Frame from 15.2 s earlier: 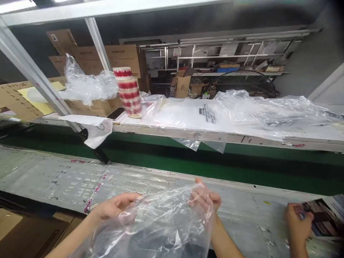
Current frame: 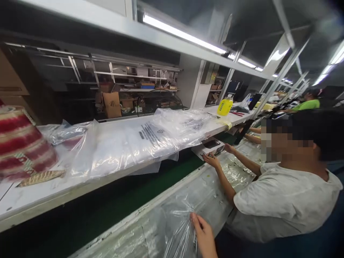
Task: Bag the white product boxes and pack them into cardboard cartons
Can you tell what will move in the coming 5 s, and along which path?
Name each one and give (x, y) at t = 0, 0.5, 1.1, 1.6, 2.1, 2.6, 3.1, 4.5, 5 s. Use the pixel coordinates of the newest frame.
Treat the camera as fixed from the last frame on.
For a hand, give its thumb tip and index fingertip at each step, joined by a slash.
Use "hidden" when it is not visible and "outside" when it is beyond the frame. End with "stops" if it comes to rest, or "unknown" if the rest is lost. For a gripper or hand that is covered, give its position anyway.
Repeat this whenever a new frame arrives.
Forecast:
clear plastic bag: (175, 231) (166, 255) outside outside outside outside outside outside outside
right hand: (193, 213)/(189, 220) (191, 235)/(188, 227) (165, 233)/(163, 239) outside outside outside outside outside unknown

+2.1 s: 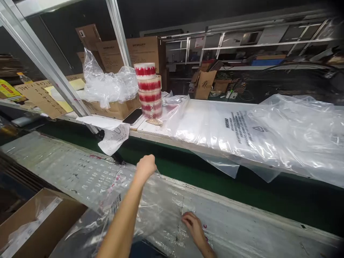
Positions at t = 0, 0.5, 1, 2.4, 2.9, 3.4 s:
clear plastic bag: (141, 219) (153, 232) (141, 241) (151, 227) (181, 217) (213, 206)
left hand: (158, 172)/(161, 171) (159, 180)/(162, 175) (170, 174)/(171, 169) (161, 193)/(165, 191) unknown
right hand: (181, 216)/(180, 222) (190, 233)/(189, 239) (177, 234)/(176, 241) (177, 253)/(174, 241) unknown

